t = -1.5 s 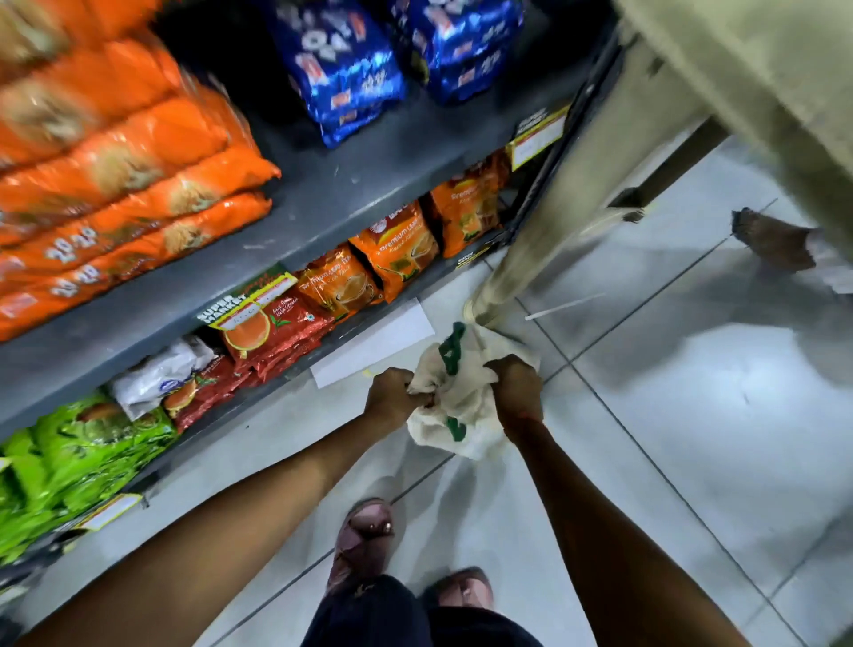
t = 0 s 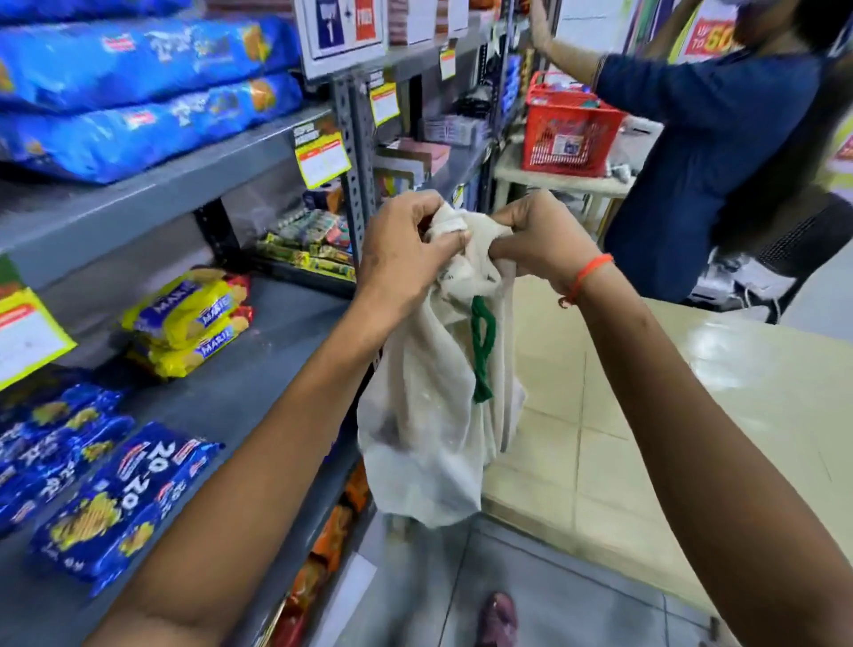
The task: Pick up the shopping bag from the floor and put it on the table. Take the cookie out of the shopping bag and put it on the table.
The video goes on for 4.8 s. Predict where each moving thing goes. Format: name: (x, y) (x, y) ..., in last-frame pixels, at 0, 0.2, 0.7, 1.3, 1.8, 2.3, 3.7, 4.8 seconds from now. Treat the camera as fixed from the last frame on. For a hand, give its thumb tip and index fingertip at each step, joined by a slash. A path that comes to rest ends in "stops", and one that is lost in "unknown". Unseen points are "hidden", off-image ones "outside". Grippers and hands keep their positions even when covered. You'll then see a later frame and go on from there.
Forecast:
white cloth shopping bag with green handles: (437, 374) (463, 311) (464, 333) (450, 348) (454, 353) (450, 353) stops
left hand: (463, 232)/(435, 245) (462, 196)/(441, 208) (432, 315)/(427, 308) (458, 364)/(451, 330) (427, 362)/(421, 335) (386, 336)/(381, 342) (423, 387)/(429, 366) (407, 364)/(416, 322)
right hand: (498, 248)/(480, 248) (497, 216)/(488, 215) (508, 288)/(496, 273) (468, 375)/(472, 355) (515, 358)/(518, 344) (537, 342)/(538, 347) (470, 383)/(470, 378) (503, 341)/(509, 295)

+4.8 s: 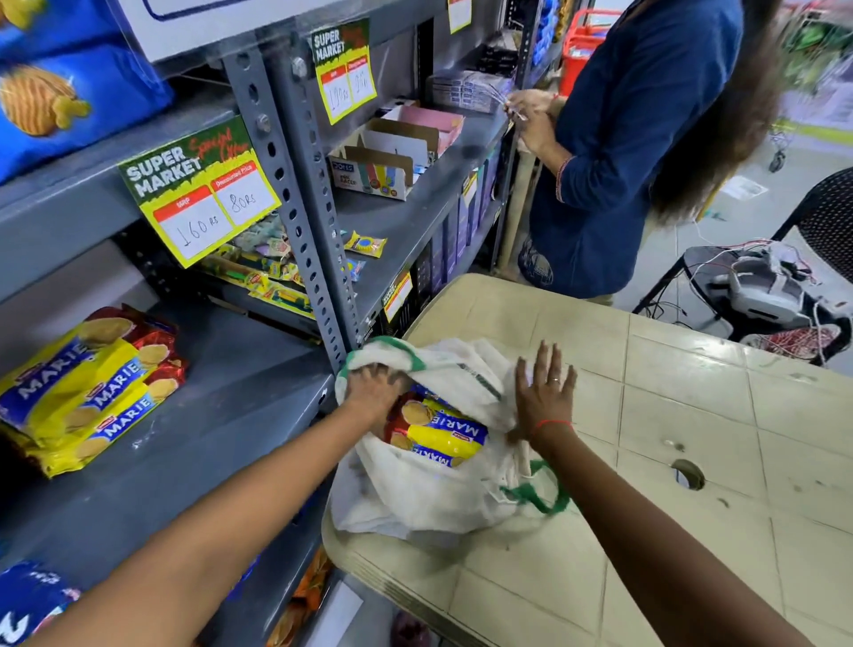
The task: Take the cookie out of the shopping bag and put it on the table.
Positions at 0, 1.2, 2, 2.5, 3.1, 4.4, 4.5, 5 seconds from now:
blue 20-20 cookie pack: hidden (460, 386) (465, 379) (444, 378) (614, 423) (608, 444) stops
yellow Marie biscuit pack: (437, 430) (437, 430) (437, 430) (437, 430) (437, 430) (431, 430) (434, 428) (445, 386)
left hand: (386, 441)/(402, 377) (377, 414)/(403, 363) (483, 413)/(473, 406) (445, 367)/(442, 379) (597, 438)/(588, 419) (441, 450)/(428, 463) (450, 442)/(444, 444) (458, 423)/(444, 393)
right hand: (514, 419)/(527, 353) (514, 437)/(534, 368) (492, 415)/(512, 358) (458, 361)/(485, 392) (621, 430)/(622, 425) (464, 437)/(464, 406) (450, 446)/(460, 398) (473, 407)/(485, 371)

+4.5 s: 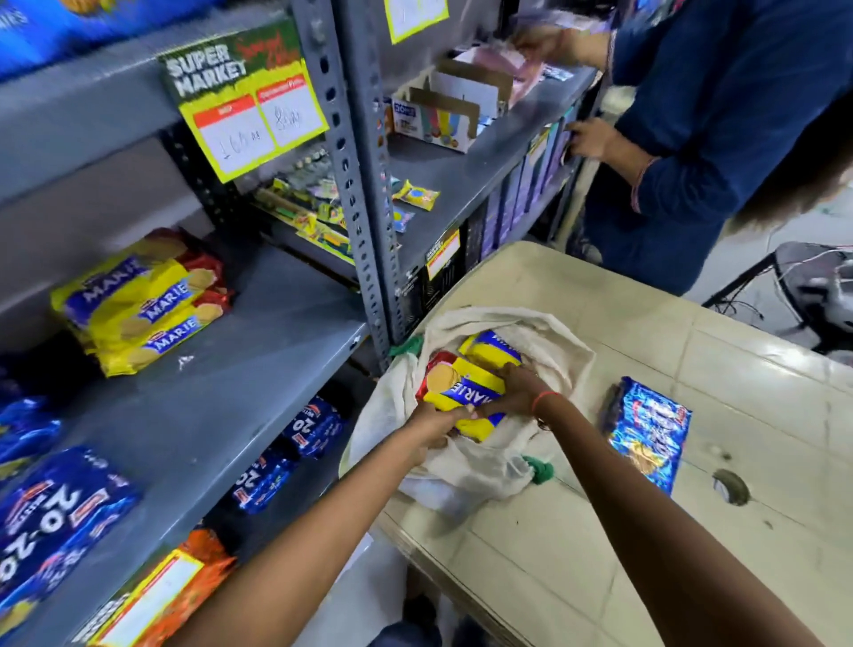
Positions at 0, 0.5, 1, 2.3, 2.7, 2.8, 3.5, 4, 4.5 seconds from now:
yellow Marie biscuit pack: (461, 392) (478, 351) (616, 346) (755, 505) stops
blue 20-20 butter cookie pack: hidden hidden hidden hidden (444, 429) (425, 431) (399, 435) (421, 433) (450, 400)
left hand: (475, 408)/(469, 410) (487, 391)/(476, 358) (602, 367)/(593, 314) (537, 391)/(537, 383) (434, 433)/(413, 438) (415, 441)/(387, 445) (373, 469)/(358, 416) (409, 436)/(377, 429) (444, 378)/(415, 358)
right hand: (475, 413)/(493, 367) (505, 377)/(523, 343) (627, 364)/(630, 363) (568, 387)/(561, 380) (458, 415)/(460, 414) (443, 434)/(454, 422) (394, 469)/(431, 401) (426, 432)/(447, 432) (462, 381)/(469, 372)

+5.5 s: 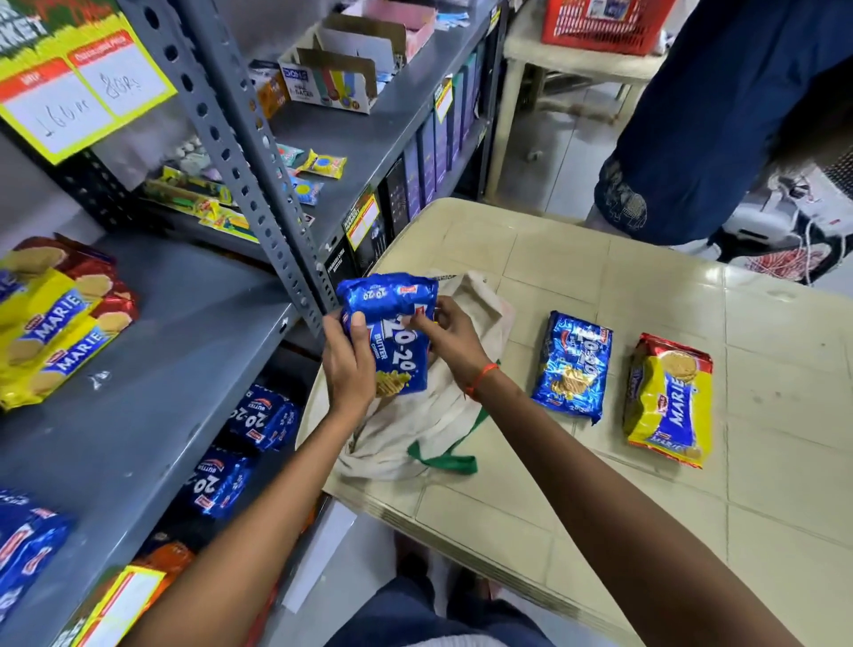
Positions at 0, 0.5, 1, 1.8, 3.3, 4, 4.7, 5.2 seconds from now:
blue 20-20 butter cookie pack: (389, 334) (536, 462) (551, 489) (550, 487) (550, 487) (550, 487) (560, 489) (585, 418)
yellow Marie biscuit pack: (437, 320) (437, 320) (437, 320) (447, 306) (478, 285) (672, 541) (675, 549) (675, 549)
left hand: (354, 312)/(357, 318) (518, 431)/(511, 431) (526, 416)/(525, 407) (404, 305)/(415, 274) (465, 260)/(468, 273) (642, 509)/(637, 488) (561, 477)/(530, 447) (565, 402)/(552, 385)
right hand: (405, 319)/(418, 309) (564, 440)/(558, 453) (565, 422)/(583, 413) (467, 335)/(490, 301) (493, 271)/(488, 272) (692, 537)/(686, 523) (596, 491)/(603, 482) (603, 408)/(609, 405)

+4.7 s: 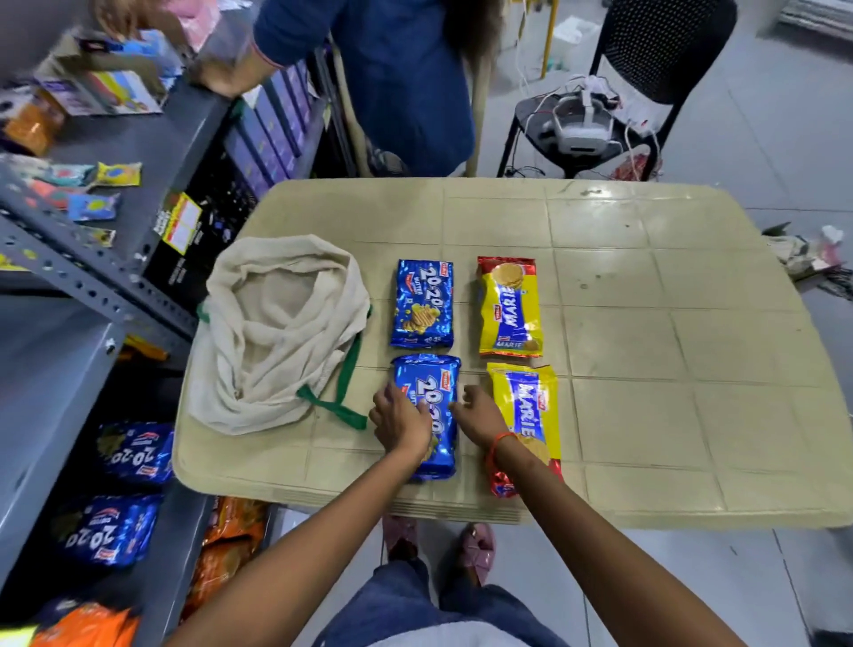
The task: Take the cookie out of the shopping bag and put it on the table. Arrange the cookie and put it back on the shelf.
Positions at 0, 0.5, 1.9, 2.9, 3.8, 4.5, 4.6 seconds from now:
yellow Marie biscuit pack: (509, 307) (509, 307) (509, 307) (505, 348) (381, 319) (9, 441) (11, 418)
blue 20-20 butter cookie pack: (425, 414) (426, 343) (421, 300) stops
yellow Marie biscuit pack: (524, 427) (524, 427) (515, 337) (513, 294) (370, 266) outside outside
left hand: (420, 403)/(393, 387) (403, 335)/(395, 325) (492, 341)/(489, 317) (534, 241)/(498, 251) (323, 248)/(340, 290) outside outside
right hand: (452, 404)/(464, 395) (437, 330)/(448, 326) (523, 319)/(537, 321) (524, 306)/(519, 330) (415, 222)/(386, 256) outside outside

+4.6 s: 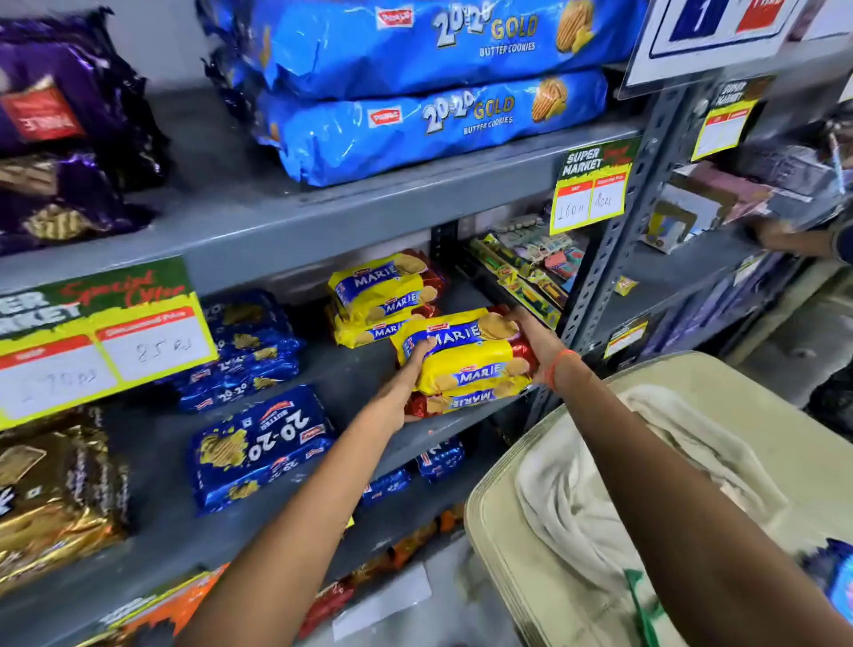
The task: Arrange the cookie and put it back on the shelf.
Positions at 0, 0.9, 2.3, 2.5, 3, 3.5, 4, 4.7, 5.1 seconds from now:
blue 20-20 cookie pack: hidden hidden hidden (773, 587) (446, 472) (272, 441) (276, 443) (252, 424) (252, 424)
yellow Marie biscuit pack: (469, 395) (477, 375) stops
blue 20-20 butter cookie pack: (833, 576) (833, 576) outside (800, 536) (438, 419) (256, 397) (260, 400) (245, 376) (245, 376)
left hand: (436, 333)/(438, 360) (482, 394)/(473, 418) (822, 603)/(796, 608) (745, 523)/(735, 541) (396, 408)/(402, 422) (195, 392)/(207, 410) (186, 410)/(177, 446) (481, 495)/(480, 522) (606, 454)/(601, 463)
right hand: (503, 310)/(496, 335) (542, 346)/(562, 370) outside (830, 494)/(817, 532) (471, 389)/(474, 411) (275, 373)/(302, 399) (290, 373)/(330, 393) (536, 474)/(547, 495) (700, 509)/(709, 534)

